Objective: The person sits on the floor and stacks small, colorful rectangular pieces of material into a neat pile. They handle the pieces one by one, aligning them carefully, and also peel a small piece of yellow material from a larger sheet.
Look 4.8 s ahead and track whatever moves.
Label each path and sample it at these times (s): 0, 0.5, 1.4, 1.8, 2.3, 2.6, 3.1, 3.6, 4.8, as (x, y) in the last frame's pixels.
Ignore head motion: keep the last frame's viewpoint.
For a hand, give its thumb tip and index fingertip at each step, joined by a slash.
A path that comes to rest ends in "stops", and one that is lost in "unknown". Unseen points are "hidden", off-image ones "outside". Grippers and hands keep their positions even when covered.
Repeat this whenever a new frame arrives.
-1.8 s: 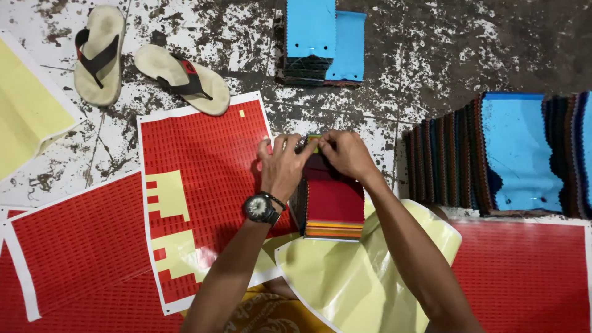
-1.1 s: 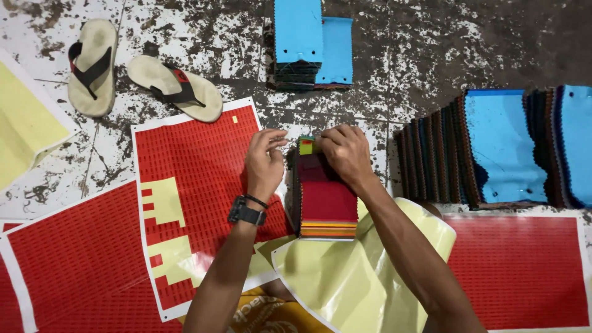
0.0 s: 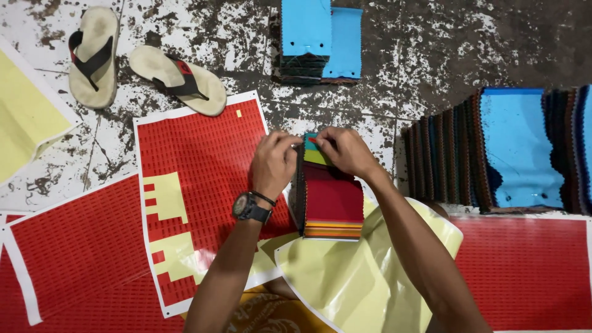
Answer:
small red sticker: hidden hidden (311, 160) (318, 144) hidden hidden hidden hidden hidden
left hand: (288, 149)/(301, 143) (297, 153)/(310, 143) (316, 123)/(320, 116) (288, 128)/(291, 120) (295, 149)/(311, 142) (296, 151)/(313, 142) (285, 130)/(290, 116) (313, 119)/(321, 114) (297, 149)/(312, 142)
right hand: (318, 143)/(317, 144) (327, 143)/(326, 127) (317, 162)/(313, 160) (327, 149)/(324, 149) (319, 144)/(318, 144) (325, 141)/(327, 133) (321, 162)/(319, 155) (317, 163)/(313, 162) (331, 141)/(330, 126)

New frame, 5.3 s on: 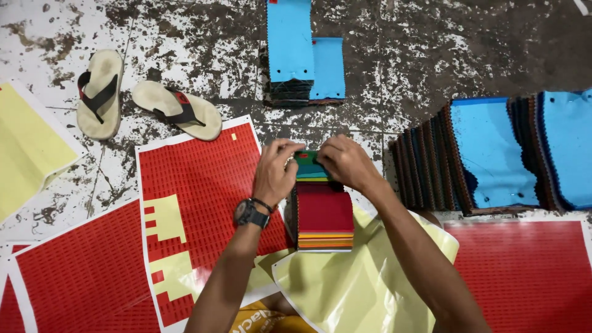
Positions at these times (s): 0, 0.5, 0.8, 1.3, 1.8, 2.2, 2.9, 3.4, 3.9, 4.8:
left hand: (291, 162)/(303, 148) (289, 157)/(302, 150) (295, 158)/(307, 160) (294, 167)/(304, 153) (297, 173)/(304, 160) (302, 186)/(309, 175) (302, 186)/(307, 181) (299, 184)/(306, 182) (289, 185)/(298, 177) (310, 214)/(293, 180)
right hand: (322, 158)/(323, 159) (320, 154)/(323, 160) (322, 190)/(314, 166) (324, 185)/(304, 155) (325, 179)/(321, 173) (327, 193)/(319, 193) (336, 192)/(328, 191) (340, 187)/(329, 188) (341, 192)/(340, 186) (327, 194)/(321, 179)

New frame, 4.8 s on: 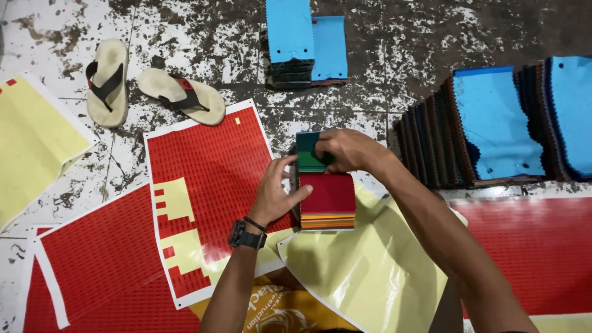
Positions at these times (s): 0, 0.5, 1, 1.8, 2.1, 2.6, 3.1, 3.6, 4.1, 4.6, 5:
partly peeled red sticker sheet: (218, 203) (218, 203) (218, 203) (218, 203) (197, 202) (195, 205) (191, 211) (184, 217) (191, 211) (182, 216) (191, 212)
left hand: (313, 190)/(296, 158) (313, 187)/(296, 154) (308, 186)/(297, 154) (250, 253)/(233, 230) (220, 267)/(210, 237) (206, 267)/(201, 239) (216, 261)/(210, 247) (209, 263)/(202, 255) (205, 263)/(199, 255) (199, 265)/(175, 251) (204, 264)/(184, 248)
right hand: (330, 172)/(324, 158) (336, 163)/(325, 163) (340, 166)/(326, 165) (302, 231)/(288, 223) (260, 262)/(242, 237) (227, 265)/(224, 242) (223, 259)/(221, 249) (226, 269)/(213, 258) (220, 259)/(219, 253) (218, 267)/(206, 253) (217, 259)/(216, 252)

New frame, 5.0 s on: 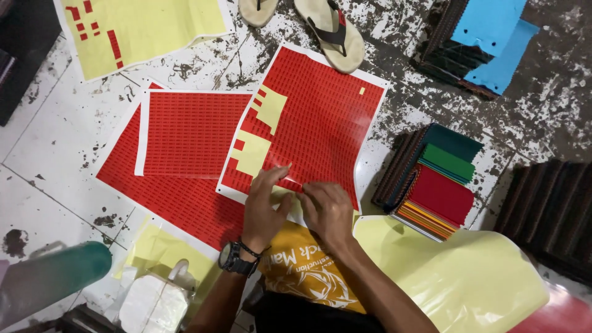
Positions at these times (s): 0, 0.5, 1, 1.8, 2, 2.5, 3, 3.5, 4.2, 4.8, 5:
left hand: (290, 193)/(287, 170) (287, 191)/(268, 159) (286, 191)/(283, 156) (278, 188)/(281, 154) (283, 178)/(268, 154) (285, 167)/(268, 138) (285, 179)/(273, 142) (290, 174)/(274, 142) (324, 137)/(334, 126) (484, 174)/(474, 192) (480, 173)/(467, 191)
right hand: (300, 195)/(303, 188) (304, 197)/(308, 173) (296, 191)/(298, 190) (294, 190)/(297, 185) (293, 196)/(294, 191) (291, 192)/(297, 176) (290, 185)/(292, 183) (287, 186)/(294, 181) (343, 189)/(357, 169) (486, 202)/(483, 196) (481, 202)/(479, 197)

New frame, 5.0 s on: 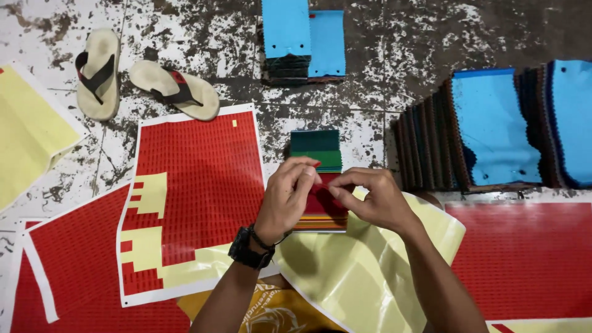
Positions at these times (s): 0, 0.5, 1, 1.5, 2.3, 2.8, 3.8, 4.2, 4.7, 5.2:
small red sticker: hidden hidden hidden hidden hidden hidden hidden (287, 143) (300, 143) (302, 137)
left hand: (310, 169)/(318, 184) (279, 159)/(282, 151) (277, 152)/(290, 148) (285, 150)/(299, 143) (287, 158)/(297, 130) (275, 150)/(282, 122) (271, 148)/(286, 132) (269, 145)/(283, 120) (284, 149)/(292, 120) (282, 153)/(294, 144)
right hand: (333, 188)/(328, 185) (315, 146)/(312, 146) (308, 140)/(306, 141) (319, 138)/(317, 127) (310, 153)/(306, 147) (308, 142)/(307, 141) (313, 135)/(317, 138) (309, 162)/(304, 153) (309, 148)/(308, 149) (310, 145)/(311, 144)

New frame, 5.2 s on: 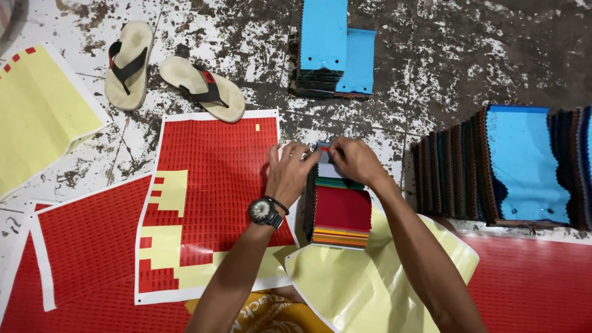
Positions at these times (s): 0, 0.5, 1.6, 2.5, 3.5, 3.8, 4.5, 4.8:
small red sticker: hidden hidden hidden hidden (323, 169) (323, 163) (324, 150) hidden
left hand: (303, 163)/(316, 155) (302, 168)/(316, 151) (309, 148)/(314, 136) (305, 164)/(320, 151) (331, 141)/(328, 137) (332, 140)/(327, 137) (304, 162)/(315, 155) (309, 159)/(321, 151)
right hand: (332, 158)/(332, 157) (336, 152)/(339, 152) (332, 160)/(331, 161) (337, 153)/(337, 154) (329, 171)/(324, 169) (325, 170)/(321, 168) (329, 156)/(329, 157) (330, 159)/(331, 155)

